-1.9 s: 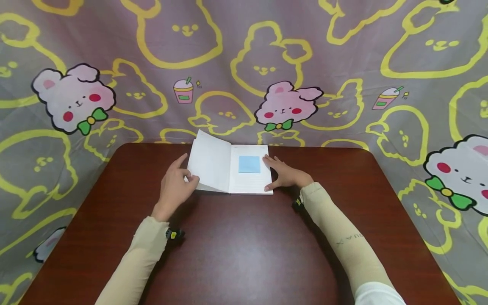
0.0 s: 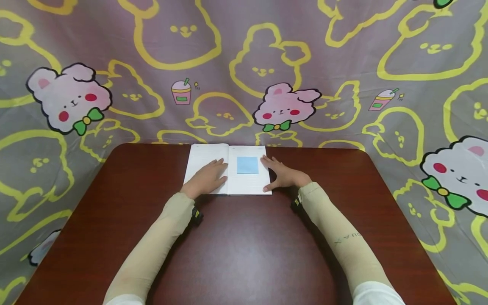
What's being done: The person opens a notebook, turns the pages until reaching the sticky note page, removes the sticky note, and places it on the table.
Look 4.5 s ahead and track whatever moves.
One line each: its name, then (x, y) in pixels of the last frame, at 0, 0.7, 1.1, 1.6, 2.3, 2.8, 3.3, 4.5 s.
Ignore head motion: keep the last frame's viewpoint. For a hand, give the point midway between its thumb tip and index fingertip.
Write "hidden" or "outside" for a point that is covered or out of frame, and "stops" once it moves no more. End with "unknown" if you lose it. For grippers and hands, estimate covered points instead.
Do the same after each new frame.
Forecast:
right hand: (262, 174) (262, 174) (262, 175) (245, 172) (243, 171) (243, 171) (243, 169) (247, 158)

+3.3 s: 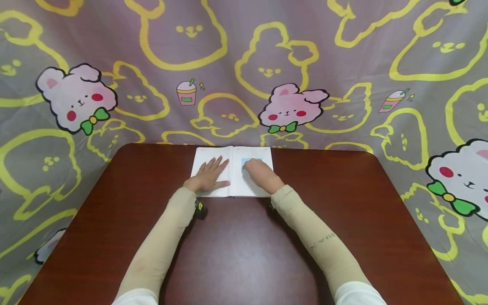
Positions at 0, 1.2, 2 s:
blue sticky note: (251, 164) (250, 161) (279, 154)
right hand: (247, 171) (252, 160) (278, 154)

